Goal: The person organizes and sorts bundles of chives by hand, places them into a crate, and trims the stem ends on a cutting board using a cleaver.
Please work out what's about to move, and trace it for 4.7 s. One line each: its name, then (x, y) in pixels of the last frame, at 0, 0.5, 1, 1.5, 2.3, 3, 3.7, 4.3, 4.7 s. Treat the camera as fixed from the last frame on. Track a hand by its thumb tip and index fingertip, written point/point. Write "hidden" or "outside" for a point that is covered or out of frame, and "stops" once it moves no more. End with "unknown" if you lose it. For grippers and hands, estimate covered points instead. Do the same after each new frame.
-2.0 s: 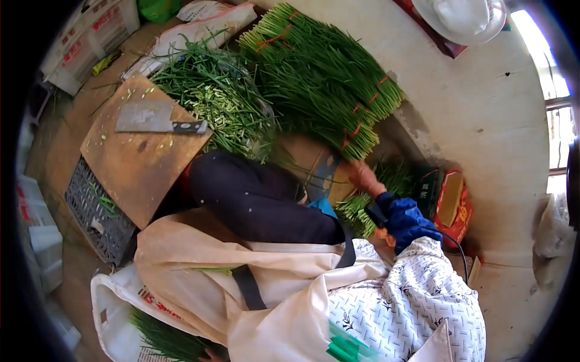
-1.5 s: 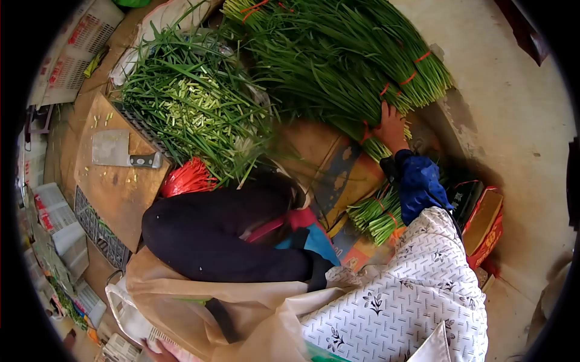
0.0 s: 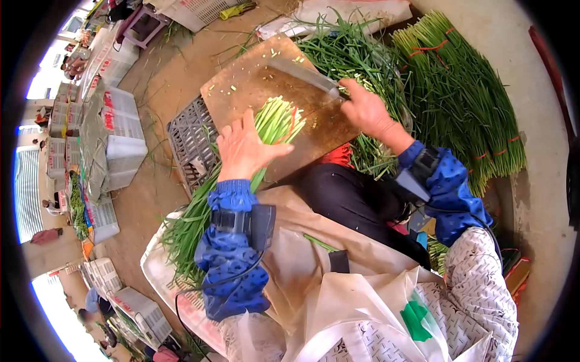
cleaver with black handle: (310, 79) (361, 77) (323, 103) (300, 118) (284, 104) (295, 112) (313, 79) (273, 97) (306, 83)
chive bundle tied with red band: (222, 176) (226, 168) (234, 181) (233, 182) (235, 182) (234, 173) (241, 169) (239, 177) (243, 178)
left hand: (284, 152)/(249, 119) (290, 136)/(253, 108) (302, 143)/(270, 117) (302, 138)/(272, 118) (286, 127)/(277, 119) (294, 135)/(275, 118) (282, 164)/(259, 138) (276, 173)/(257, 142) (264, 170)/(254, 146)
right hand: (342, 100)/(339, 80) (378, 122)/(370, 115) (358, 144)/(364, 140) (344, 145)/(349, 143) (320, 121)/(325, 117) (323, 135)/(327, 131) (333, 103)/(337, 103) (304, 116)/(303, 106) (322, 107)/(327, 108)

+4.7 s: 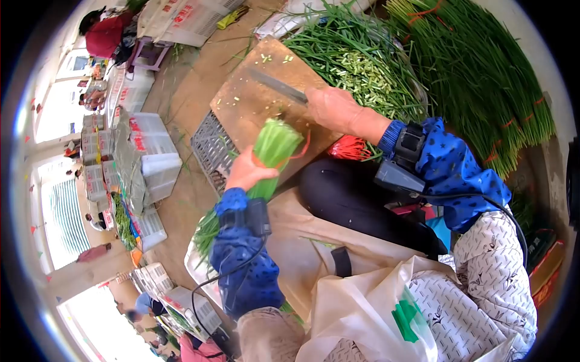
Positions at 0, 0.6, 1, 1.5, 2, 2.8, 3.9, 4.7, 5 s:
cleaver with black handle: (281, 88) (261, 110) (280, 115) (280, 126) (280, 149) stops
chive bundle tied with red band: (254, 181) (255, 178) (153, 182) (292, 226) (321, 203) (291, 218) (278, 224) (289, 223) (284, 216)
left hand: (271, 171)/(260, 150) (271, 170)/(263, 151) (145, 184)/(120, 159) (238, 288)/(215, 275) (305, 235)/(268, 192) (258, 246)/(226, 217) (264, 252)/(238, 221) (260, 244)/(246, 215) (262, 244)/(242, 214)
right hand: (310, 104)/(316, 102) (292, 123)/(293, 122) (309, 123)/(303, 111) (339, 192)/(327, 183) (408, 161)/(397, 157) (351, 262)/(334, 249) (325, 238)/(308, 210) (291, 196)/(284, 184) (300, 152)/(300, 147)

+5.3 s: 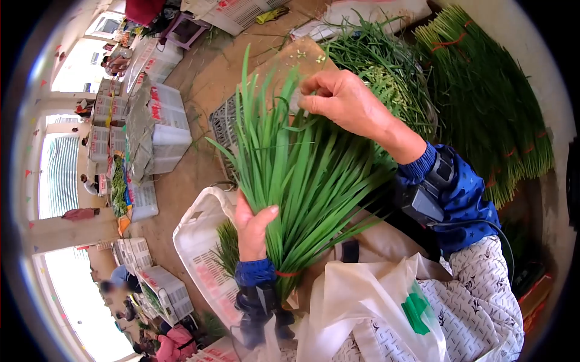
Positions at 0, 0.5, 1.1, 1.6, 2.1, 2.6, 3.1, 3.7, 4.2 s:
chive bundle tied with red band: (295, 186) (299, 177) (302, 196) (306, 187) (296, 192) (291, 193) (297, 185) (297, 179) (289, 186)
left hand: (273, 206)/(258, 177) (280, 211)/(257, 173) (283, 208)/(265, 171) (290, 199)/(265, 161) (259, 217)/(227, 184) (278, 213)/(228, 172) (291, 211)/(231, 178) (288, 210)/(222, 182) (280, 209)/(217, 180)
right hand: (305, 98)/(304, 95) (338, 43)/(344, 37) (293, 61)/(293, 53) (319, 247)/(310, 218) (335, 252)/(324, 221) (317, 188)/(310, 178) (328, 201)/(324, 191) (299, 225)/(305, 218) (310, 209)/(308, 209)

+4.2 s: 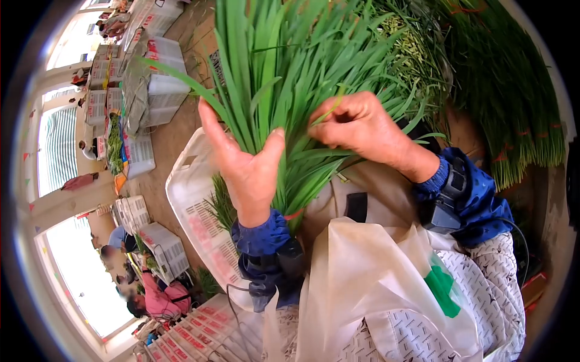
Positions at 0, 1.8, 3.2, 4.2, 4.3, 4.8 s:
chive bundle tied with red band: (290, 104) (340, 115) (343, 123) (381, 134) (386, 133) (323, 158)
left hand: (277, 131)/(204, 97) (322, 201)/(284, 116) (314, 201)/(310, 145) (308, 211)/(303, 165) (307, 207)/(305, 169) (279, 223)/(228, 173)
right hand: (314, 132)/(312, 133) (384, 79)/(352, 64) (431, 128)/(432, 104) (332, 201)/(323, 150) (339, 204)/(327, 147) (333, 190)/(297, 131)

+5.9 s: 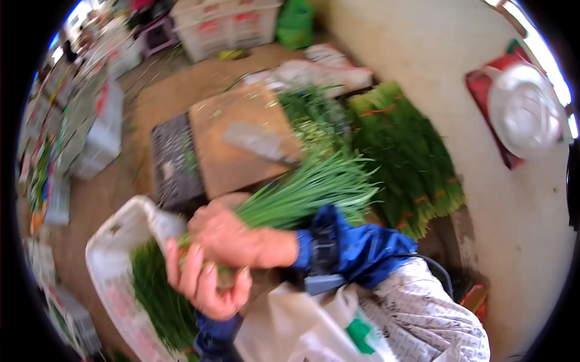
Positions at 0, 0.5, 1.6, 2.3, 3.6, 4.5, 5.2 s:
chive bundle tied with red band: (276, 206) (308, 209) (273, 230) (195, 186) (250, 232) (245, 226) (244, 223)
left hand: (240, 269)/(202, 262) (225, 239)/(208, 230) (232, 258)/(228, 249) (224, 251)/(165, 192) (252, 259)/(232, 213) (240, 250)/(229, 204) (249, 249)/(232, 204)
right hand: (201, 248)/(206, 247) (205, 211)/(202, 212) (227, 255)/(223, 266) (211, 223)/(198, 129) (317, 206)/(313, 197) (357, 154)/(355, 155) (317, 191)/(318, 186)

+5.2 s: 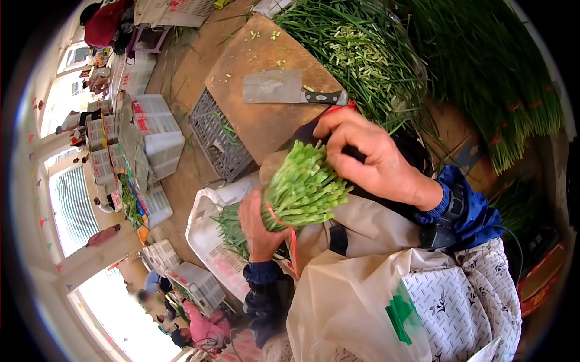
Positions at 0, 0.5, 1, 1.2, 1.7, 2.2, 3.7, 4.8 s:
chive bundle tied with red band: (281, 199) (278, 201) (278, 201) (278, 201) (272, 200) (268, 197) (265, 195) (262, 203)
left hand: (297, 221)/(259, 189) (297, 220)/(259, 189) (295, 219)/(259, 189) (295, 218)/(258, 189) (294, 217)/(256, 189) (285, 212)/(249, 186) stops
right hand: (333, 170)/(331, 162) (320, 178)/(314, 165) (344, 97)/(351, 98) (340, 147)/(329, 134) (310, 192)/(303, 176) (308, 187)/(299, 176) (300, 183)/(290, 173) (290, 179)/(283, 176)

